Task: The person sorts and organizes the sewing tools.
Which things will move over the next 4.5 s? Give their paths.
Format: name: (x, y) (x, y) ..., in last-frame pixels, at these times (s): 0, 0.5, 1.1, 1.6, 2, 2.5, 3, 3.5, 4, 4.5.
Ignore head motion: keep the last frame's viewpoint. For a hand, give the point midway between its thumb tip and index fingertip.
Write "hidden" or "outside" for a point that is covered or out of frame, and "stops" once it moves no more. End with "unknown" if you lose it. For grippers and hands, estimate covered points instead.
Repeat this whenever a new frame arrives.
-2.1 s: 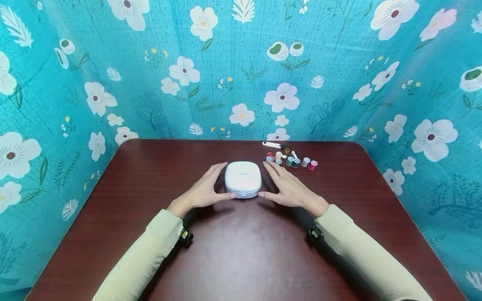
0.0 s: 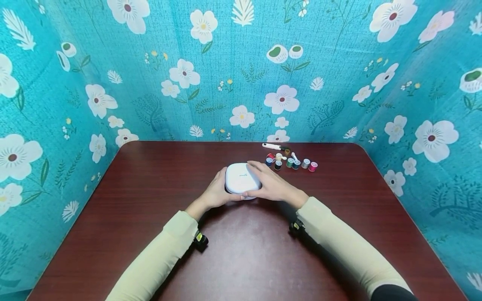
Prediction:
right hand: (249, 179) (248, 180) (249, 179) (248, 178) (249, 178) (248, 177) (248, 176) (249, 174) (250, 169) (253, 163)

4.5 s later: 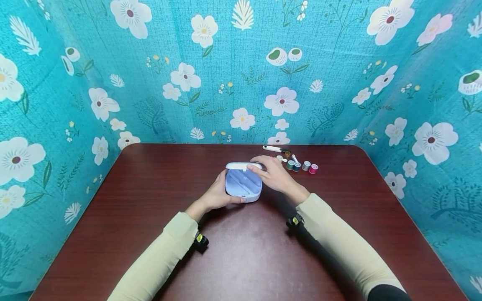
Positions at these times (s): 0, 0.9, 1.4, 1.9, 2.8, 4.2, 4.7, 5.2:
pale blue sewing box with hinged lid: (244, 182) (244, 180) (244, 180) (244, 177) (244, 174) stops
right hand: (253, 164) (256, 158) (260, 158) (261, 151) (265, 150) (254, 174) (248, 180) (245, 182)

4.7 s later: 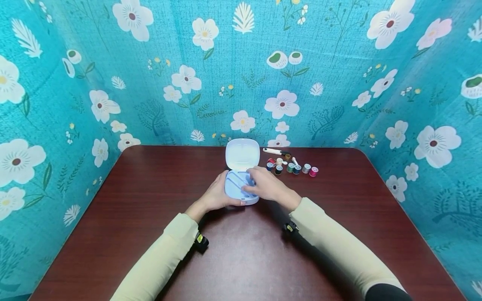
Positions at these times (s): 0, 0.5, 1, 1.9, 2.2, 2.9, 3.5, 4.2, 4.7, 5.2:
light blue divider tray: (242, 185) (242, 185) (242, 184) (243, 183) (243, 181) (246, 179) (248, 197) (246, 220) (245, 229) (245, 228)
right hand: (248, 183) (245, 185) (245, 185) (245, 182) (246, 180) (251, 180) (251, 196) (249, 219) (248, 228) (248, 227)

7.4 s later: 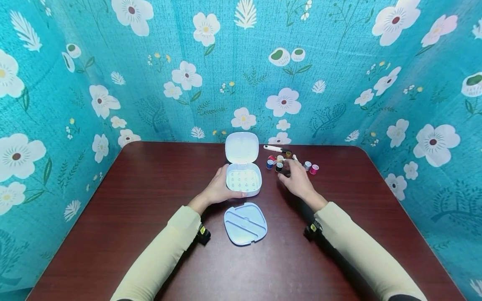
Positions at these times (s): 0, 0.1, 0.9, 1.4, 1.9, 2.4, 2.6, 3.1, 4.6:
black thread spool: (279, 167) (279, 167) (279, 167) (276, 169) (270, 167) (265, 166) (263, 167) (259, 168) (242, 168)
right hand: (286, 167) (286, 167) (282, 165) (280, 166) (277, 164) (270, 163) (267, 164) (263, 164) (247, 165)

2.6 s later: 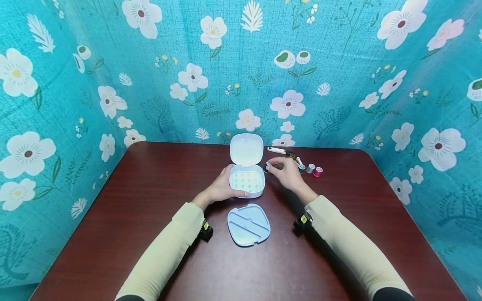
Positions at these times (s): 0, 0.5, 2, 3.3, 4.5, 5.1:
black thread spool: (267, 168) (263, 169) (246, 169) (239, 172) stops
right hand: (271, 165) (267, 165) (251, 166) (242, 171) stops

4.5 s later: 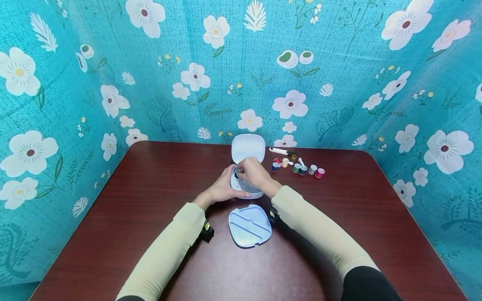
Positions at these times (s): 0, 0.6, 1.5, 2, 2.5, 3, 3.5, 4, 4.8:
right hand: (240, 172) (242, 173) (243, 173) (247, 175) (253, 175) (258, 174) (263, 176) (267, 175) (276, 174)

